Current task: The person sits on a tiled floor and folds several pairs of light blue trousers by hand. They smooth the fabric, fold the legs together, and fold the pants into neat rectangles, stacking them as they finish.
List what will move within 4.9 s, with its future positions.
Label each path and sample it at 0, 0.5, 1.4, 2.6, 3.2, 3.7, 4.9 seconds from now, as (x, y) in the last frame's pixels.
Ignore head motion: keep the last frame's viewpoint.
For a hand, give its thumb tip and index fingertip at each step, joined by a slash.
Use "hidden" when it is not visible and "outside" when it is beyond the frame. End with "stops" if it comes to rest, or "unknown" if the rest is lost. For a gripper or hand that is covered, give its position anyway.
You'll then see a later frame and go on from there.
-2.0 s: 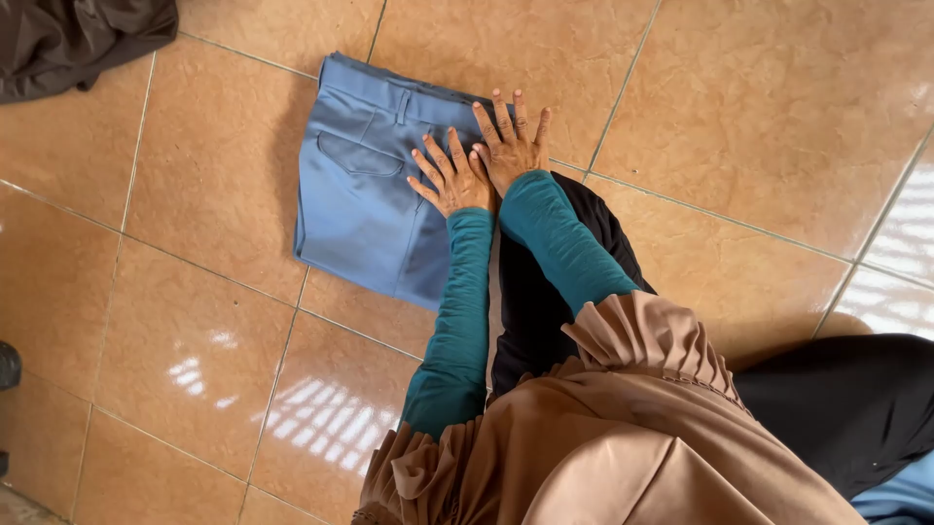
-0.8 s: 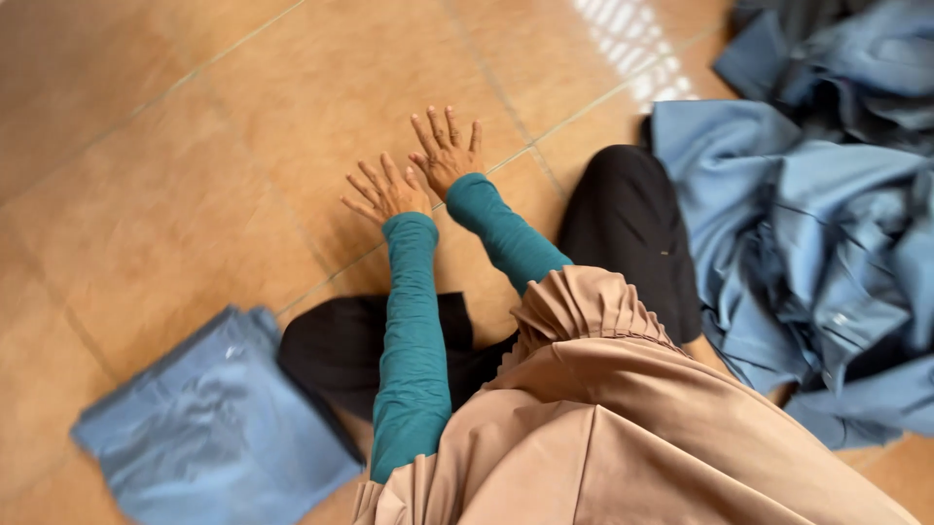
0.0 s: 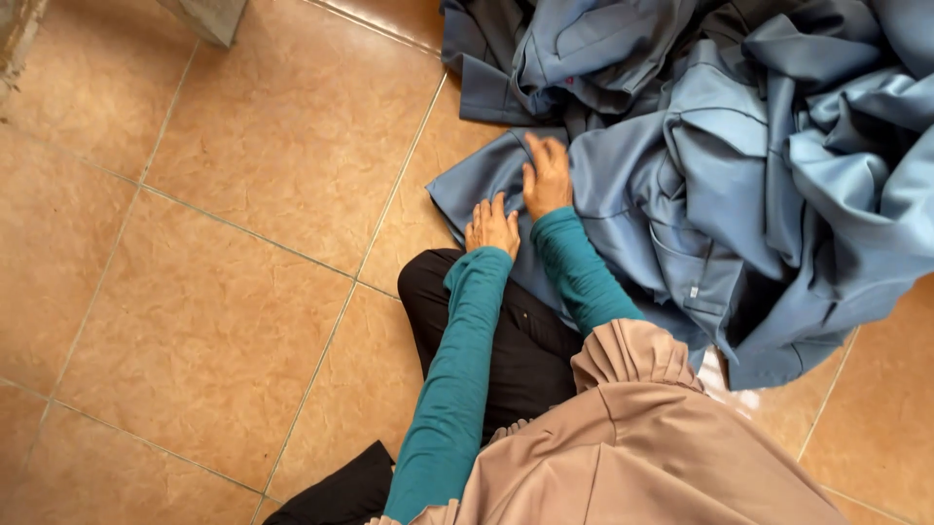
light blue trousers: (569, 51) (533, 43) (461, 123) (456, 120) (443, 120) (413, 146) (355, 220)
left hand: (514, 212)/(501, 193) (481, 193)/(479, 183) (371, 206)/(372, 200) (343, 246)/(337, 239) (341, 263)/(294, 238) (306, 271)/(250, 224) (209, 342)/(192, 331)
right hand: (525, 164)/(526, 134) (546, 90)/(545, 73) (463, 234)/(463, 216) (341, 173)/(346, 167) (338, 182)/(328, 166) (298, 273)/(290, 257) (393, 100)/(380, 103)

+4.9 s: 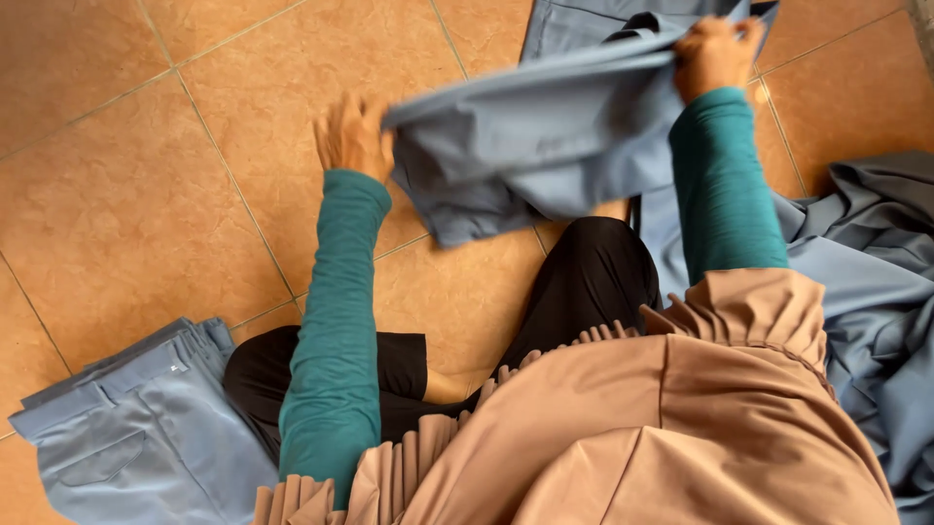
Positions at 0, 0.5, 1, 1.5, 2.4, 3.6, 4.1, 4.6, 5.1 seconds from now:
light blue trousers: (547, 131) (466, 122) (362, 178) (350, 190) (310, 216) (303, 218) (306, 212) (307, 210) (328, 211)
left hand: (385, 132)/(386, 109) (294, 212)/(302, 211) (332, 254)/(339, 272) (327, 217)/(341, 210) (342, 239)/(367, 240) (273, 284)/(238, 322) (371, 234)/(343, 214) (371, 231)/(338, 216) (435, 198)/(419, 170)
right hand: (691, 58)/(678, 50) (555, 160)/(558, 167) (414, 229)/(422, 230) (474, 230)/(479, 229) (468, 227)/(471, 225) (521, 190)/(524, 173) (499, 173)/(510, 167) (493, 176)/(507, 165) (474, 175)/(470, 141)

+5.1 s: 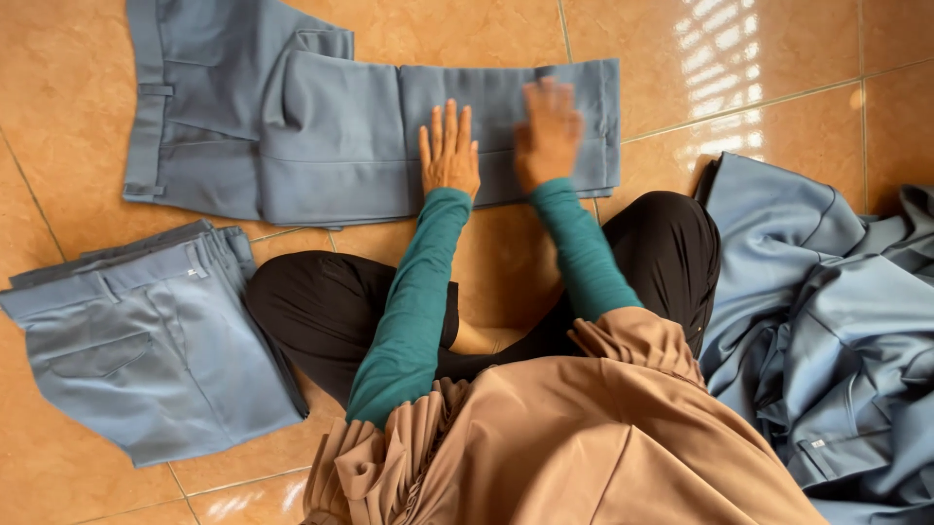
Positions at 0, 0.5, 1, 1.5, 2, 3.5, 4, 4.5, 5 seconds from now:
light blue trousers: (358, 134) (348, 144) (347, 135) (353, 141) (345, 142) (490, 126) (407, 115) stops
left hand: (474, 143)/(465, 108) (402, 126)/(376, 89) (526, 213)/(531, 203) (423, 186)/(415, 192) (371, 200)/(356, 184) (635, 157)/(624, 127) (414, 118)/(447, 121) (460, 138)/(428, 102) (457, 118)/(440, 87)
right hand: (522, 126)/(529, 86) (597, 117)/(620, 85) (593, 159)/(621, 144) (616, 122)/(632, 122) (595, 174)/(604, 136) (818, 119)/(869, 32) (502, 123)/(519, 56) (553, 104)/(560, 81) (623, 79)/(654, 55)

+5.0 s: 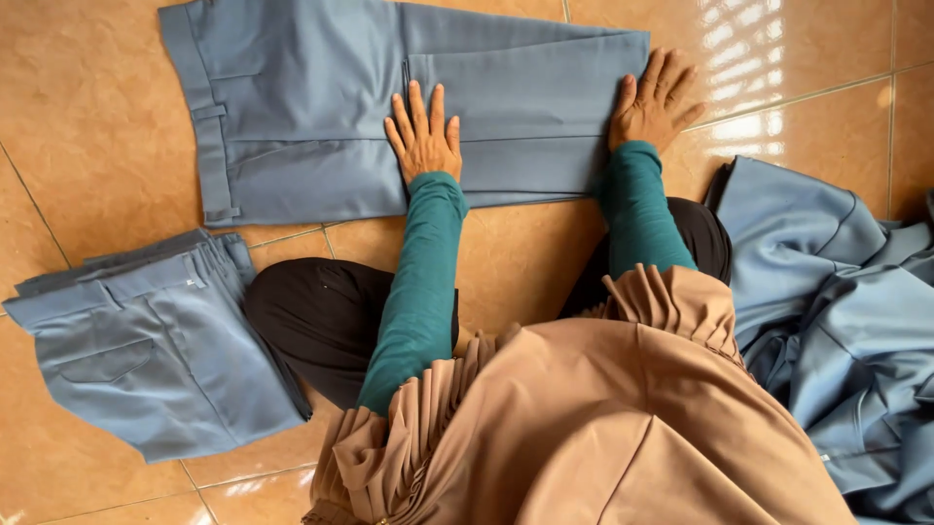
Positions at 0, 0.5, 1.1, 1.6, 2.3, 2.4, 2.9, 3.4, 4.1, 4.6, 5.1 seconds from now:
light blue trousers: (401, 114) (394, 115) (405, 138) (458, 146) (485, 118) (486, 120) (490, 129) (489, 138) (482, 131) stops
left hand: (455, 118)/(438, 86) (453, 136)/(431, 105) (482, 214)/(452, 157) (542, 210)/(536, 209) (395, 167)/(373, 165) (400, 166)/(384, 167) (403, 174)/(387, 159) (434, 226)/(378, 180) (468, 189)/(447, 160) stops
right hand: (630, 76)/(664, 49) (617, 95)/(646, 73) (644, 170)/(639, 154) (428, 143)/(435, 136) (487, 190)/(487, 143) (475, 211)/(470, 174) (578, 205)/(552, 159) (568, 214)/(551, 168) (572, 116)/(604, 83) (532, 45)/(551, 3) (571, 129)/(596, 94)

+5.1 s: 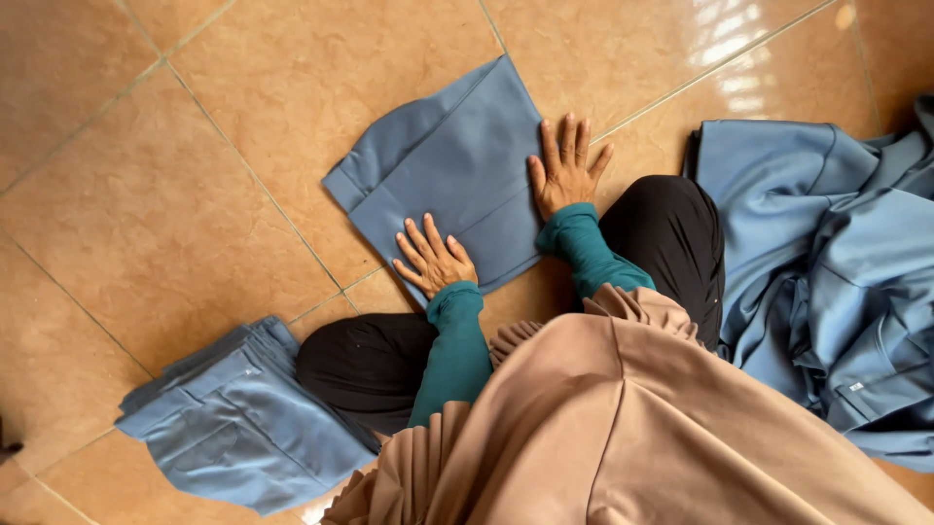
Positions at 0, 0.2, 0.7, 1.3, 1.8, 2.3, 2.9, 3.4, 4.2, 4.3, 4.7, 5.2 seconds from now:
light blue trousers: (445, 178) (445, 178) (448, 180) (451, 212) (446, 164) (472, 170) (483, 154) (483, 154) (476, 162) (478, 158) (496, 133) (467, 167)
left hand: (448, 239)/(426, 216) (448, 239)/(427, 218) (431, 243)/(378, 246) (427, 278)/(405, 275) (467, 205)/(438, 180) (502, 253)/(480, 229) (418, 234)/(378, 234) (418, 225)/(373, 231) (418, 231)/(371, 236) (418, 229)/(374, 234) (435, 197)/(404, 198) (406, 204)/(389, 200)
right hand: (529, 159)/(543, 121) (471, 250)/(463, 217) (529, 187)/(531, 154) (537, 271)/(499, 222) (507, 229)/(519, 198) (559, 193)/(582, 159) (479, 127)/(477, 110) (363, 77)/(369, 69) (542, 148)/(560, 108) (551, 141)/(569, 105) (548, 139)/(577, 120) (499, 179)/(520, 147)

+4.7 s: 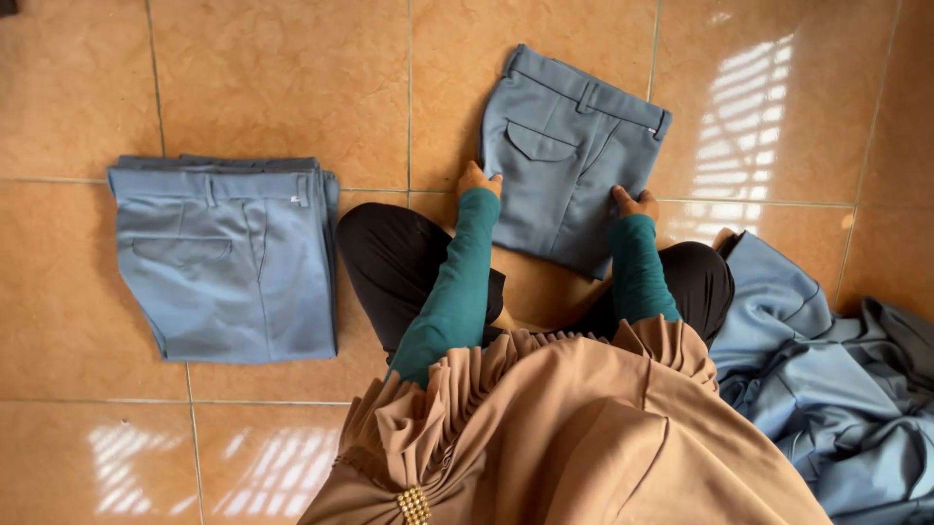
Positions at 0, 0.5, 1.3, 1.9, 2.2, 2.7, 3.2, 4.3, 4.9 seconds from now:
light blue trousers: (569, 160) (555, 159) (242, 255) (227, 262) (227, 262) (227, 262) (227, 262) hidden hidden
light blue trousers: hidden hidden hidden hidden hidden hidden hidden outside (834, 473)
left hand: (499, 174)/(470, 161) (496, 154)/(475, 147) (187, 296)/(150, 294) (248, 233)/(212, 223) (296, 230)/(260, 216) (310, 205)/(271, 188) (389, 175)/(359, 147) (835, 423)/(827, 406) (771, 263)/(775, 245)
right hand: (612, 185)/(635, 187) (588, 176)/(607, 167) (301, 285)/(326, 233) (290, 199)/(277, 165) (304, 219)/(279, 187) (312, 194)/(299, 156) (401, 170)/(407, 133) outside (814, 370)/(834, 360)

